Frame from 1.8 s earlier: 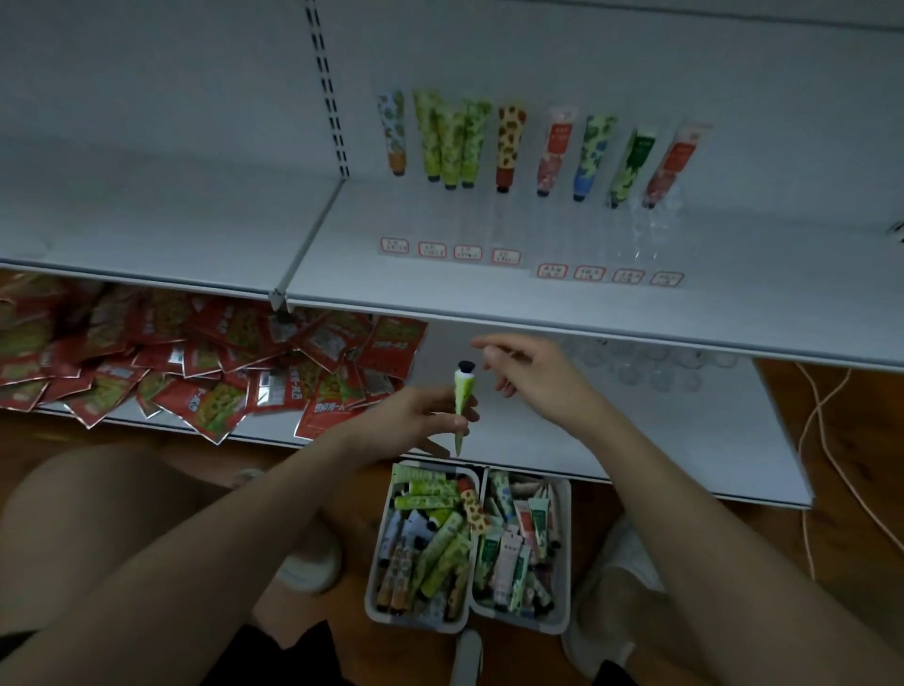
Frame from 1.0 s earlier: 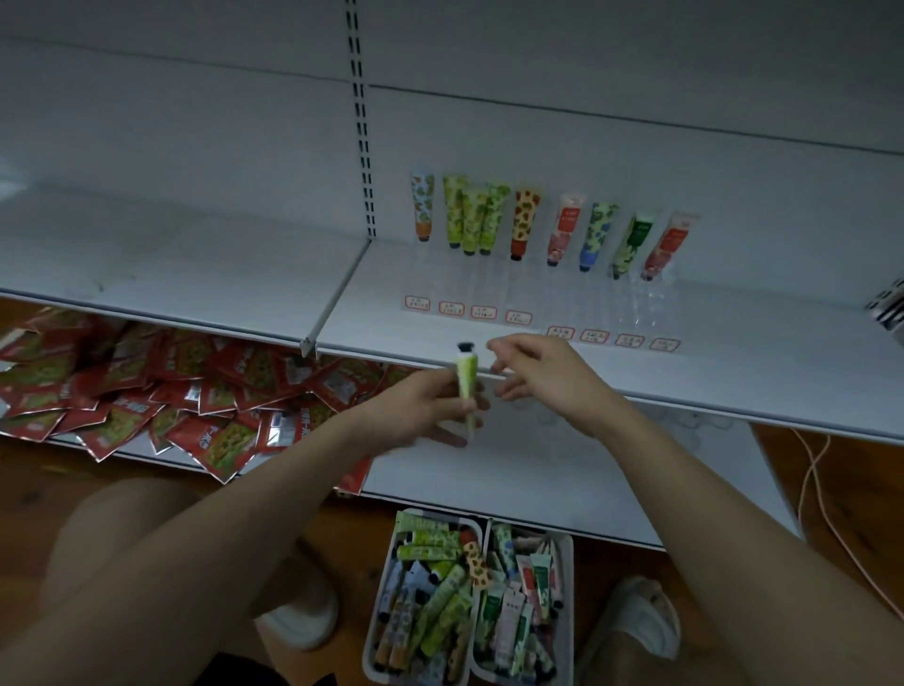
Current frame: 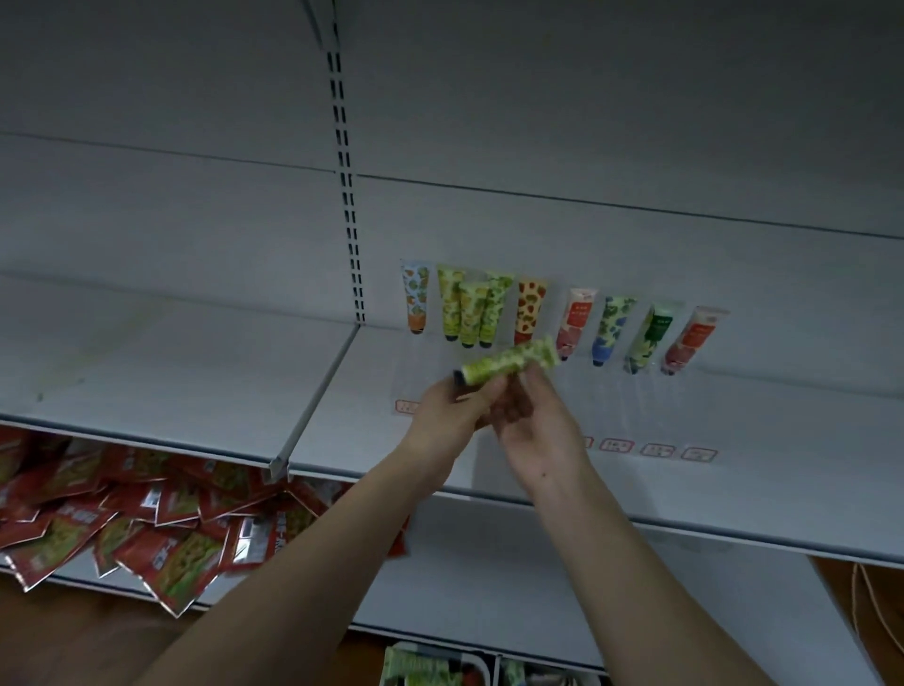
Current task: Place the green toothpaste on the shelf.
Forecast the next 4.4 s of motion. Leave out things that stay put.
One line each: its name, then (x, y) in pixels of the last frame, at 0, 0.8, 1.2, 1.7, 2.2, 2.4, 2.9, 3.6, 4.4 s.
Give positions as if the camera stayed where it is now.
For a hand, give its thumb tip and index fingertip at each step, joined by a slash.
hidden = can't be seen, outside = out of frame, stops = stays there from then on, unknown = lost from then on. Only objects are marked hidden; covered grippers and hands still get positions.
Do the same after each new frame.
green patterned tube: (507, 364) (493, 320) stops
left hand: (499, 380)/(501, 374) (459, 408)/(466, 390) (459, 412)/(467, 389) (461, 404)/(467, 380) (451, 430)/(459, 409) (439, 465)/(451, 447) (414, 608)/(423, 590) outside (425, 658)/(425, 603)
right hand: (523, 364)/(509, 358) (509, 311)/(508, 326) (508, 309)/(509, 325) (504, 315)/(512, 318) (503, 422)/(492, 411) (508, 489)/(490, 475) (500, 657)/(484, 649) outside (587, 670)/(599, 628)

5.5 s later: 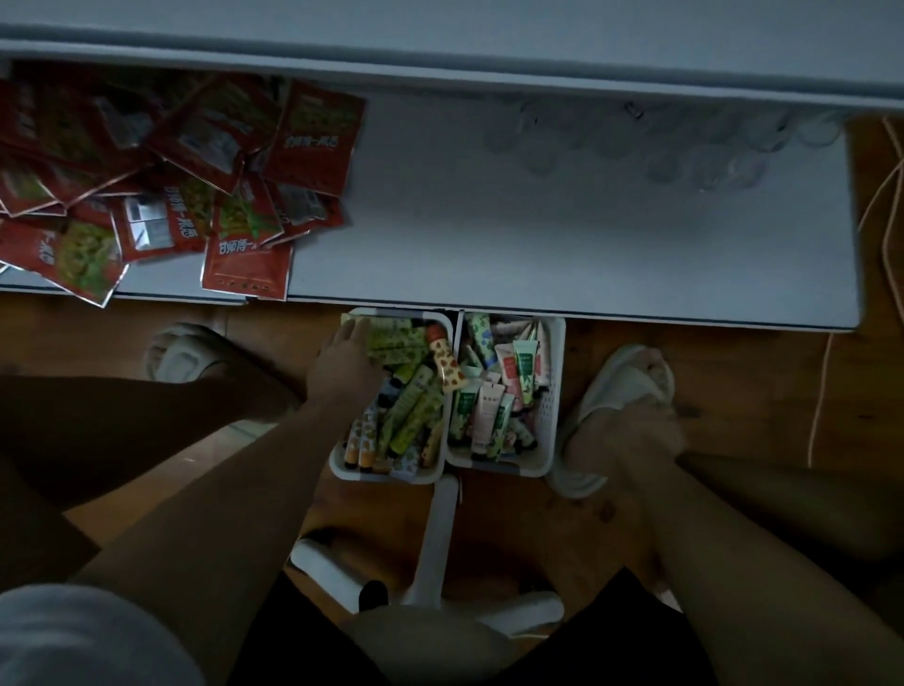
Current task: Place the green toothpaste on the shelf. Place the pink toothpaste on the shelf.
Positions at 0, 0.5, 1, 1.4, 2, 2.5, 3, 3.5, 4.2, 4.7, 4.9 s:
pink tube with red label: (486, 416) (486, 416) (486, 416) (493, 398) (490, 398) (474, 295) outside outside outside outside outside
pink tube with red label: (510, 372) (510, 372) (510, 372) (510, 372) (520, 349) (578, 295) (771, 44) outside outside outside outside
left hand: (371, 363)/(364, 318) (373, 380)/(372, 347) (403, 390)/(418, 369) (497, 420)/(481, 419) (491, 411)/(485, 422) (484, 292)/(501, 295) outside outside outside outside outside

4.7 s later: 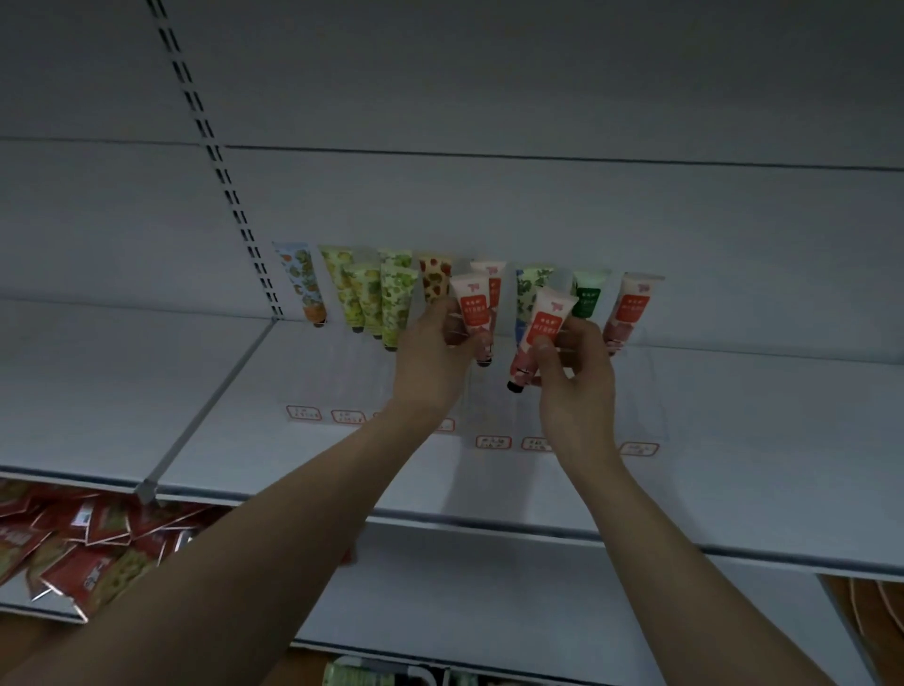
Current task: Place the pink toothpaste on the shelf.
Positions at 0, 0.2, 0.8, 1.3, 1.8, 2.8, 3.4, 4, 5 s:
pink tube with red label: (540, 337) (536, 345) (536, 348) (535, 349) (536, 350) (506, 335) (489, 343) (480, 341) (489, 340)
left hand: (482, 333)/(475, 316) (491, 346)/(488, 327) (480, 344)/(481, 332) (481, 338)/(482, 331) (481, 345)/(477, 335) (470, 362)/(474, 348) (482, 362)/(487, 356) (476, 366)/(475, 356) (475, 358)/(468, 338)
right hand: (545, 333)/(548, 316) (542, 341)/(545, 320) (542, 345)/(544, 326) (538, 344)/(541, 328) (540, 345)/(545, 330) (510, 338)/(512, 319) (490, 348)/(489, 324) (486, 362)/(489, 355) (486, 349)/(499, 334)

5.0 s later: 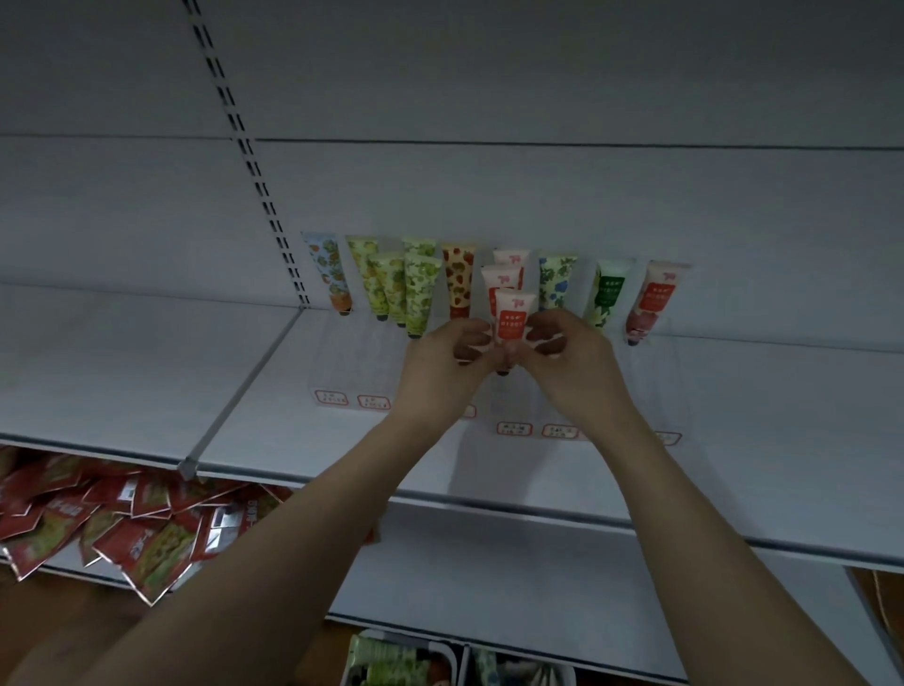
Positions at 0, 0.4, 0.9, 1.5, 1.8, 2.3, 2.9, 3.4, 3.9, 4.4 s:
pink tube with red label: (500, 284) (501, 285) (513, 294) (520, 291) (517, 305) (513, 313) (508, 310) (507, 306) (510, 314) (510, 304)
pink tube with red label: (511, 328) (510, 328) (519, 331) (522, 330) (534, 349) (538, 536) stops
left hand: (497, 345)/(490, 326) (479, 327)/(498, 295) (493, 323)/(507, 301) (496, 332)/(505, 315) (505, 331)/(510, 311) (514, 337)/(507, 323) (505, 339)/(497, 329) (514, 345)/(489, 326) (506, 339)/(494, 334) (510, 333)/(482, 319)
right hand: (509, 336)/(521, 322) (519, 329)/(502, 321) (518, 335)/(504, 346) (512, 338)/(513, 326) (541, 343)/(515, 322) (516, 337)/(514, 326) (515, 330)/(522, 341) (512, 330)/(520, 337) (512, 332)/(520, 342) (535, 327)/(544, 317)

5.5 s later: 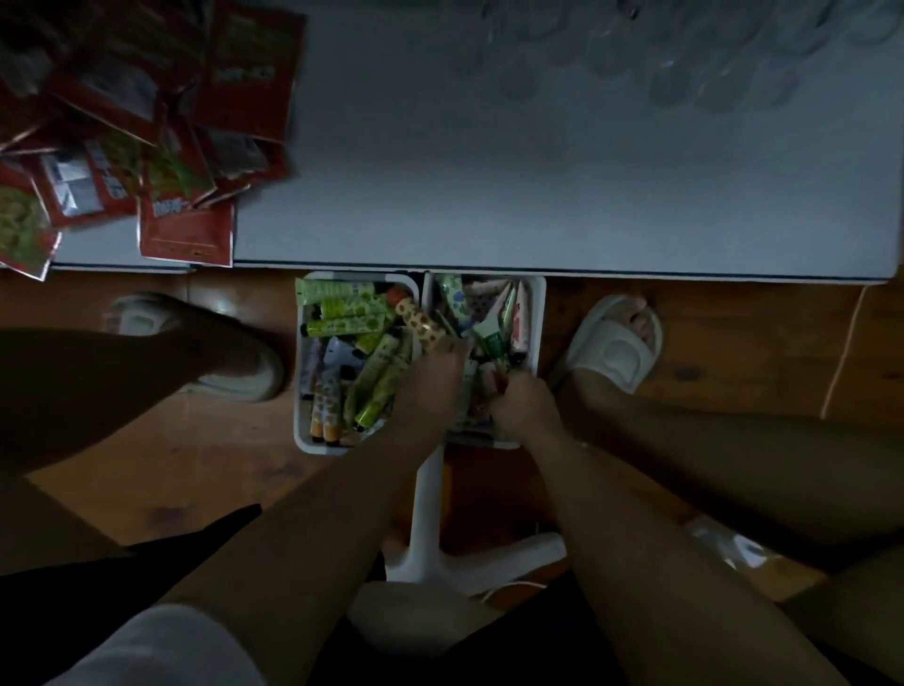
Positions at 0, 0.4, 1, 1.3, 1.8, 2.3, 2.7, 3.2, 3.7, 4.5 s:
pink tube with red label: (493, 382) (514, 368) (541, 251) (506, 71) hidden hidden hidden hidden hidden hidden
left hand: (445, 371)/(458, 345) (449, 364)/(467, 321) (470, 240)/(451, 246) unknown
right hand: (483, 386)/(495, 405) (524, 366)/(509, 364) (540, 243)/(516, 285) outside/(471, 94) unknown

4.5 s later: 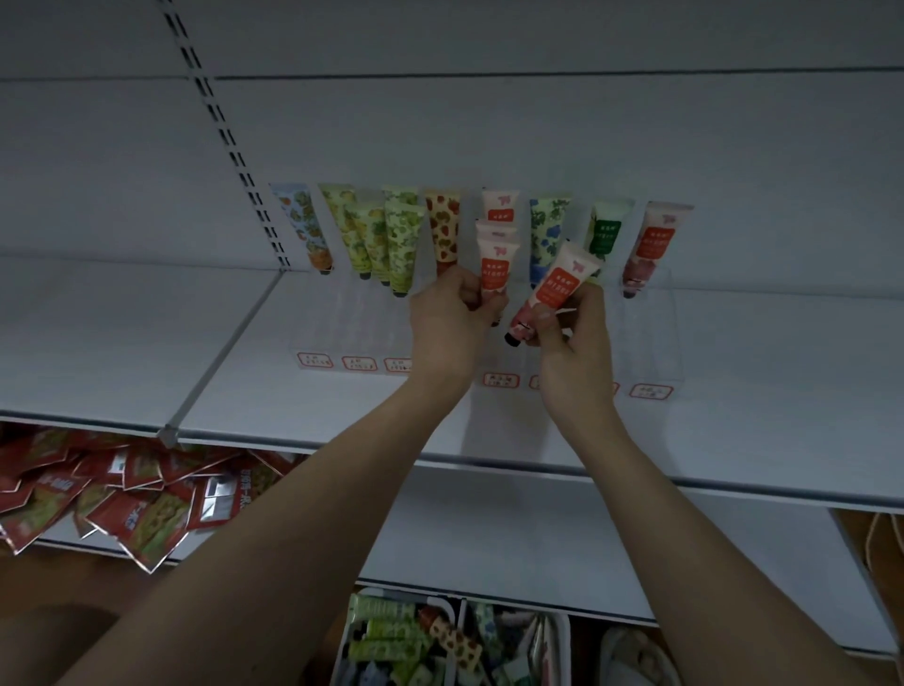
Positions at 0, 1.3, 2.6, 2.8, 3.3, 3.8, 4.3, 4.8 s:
pink tube with red label: (552, 293) (500, 299) (496, 310) (494, 310) (499, 311) (499, 311) (499, 311) hidden
pink tube with red label: (494, 277) (500, 259) (500, 259) (500, 259) (500, 259) (500, 259) hidden hidden
left hand: (500, 295)/(485, 296) (488, 326)/(480, 312) (488, 336)/(476, 310) (486, 336)/(482, 309) (429, 375)/(433, 380) (346, 592)/(336, 598) outside outside
right hand: (545, 301)/(549, 282) (495, 313)/(499, 307) (490, 333)/(496, 308) (504, 330)/(502, 308) (508, 403)/(519, 390) (382, 584)/(402, 602) outside outside

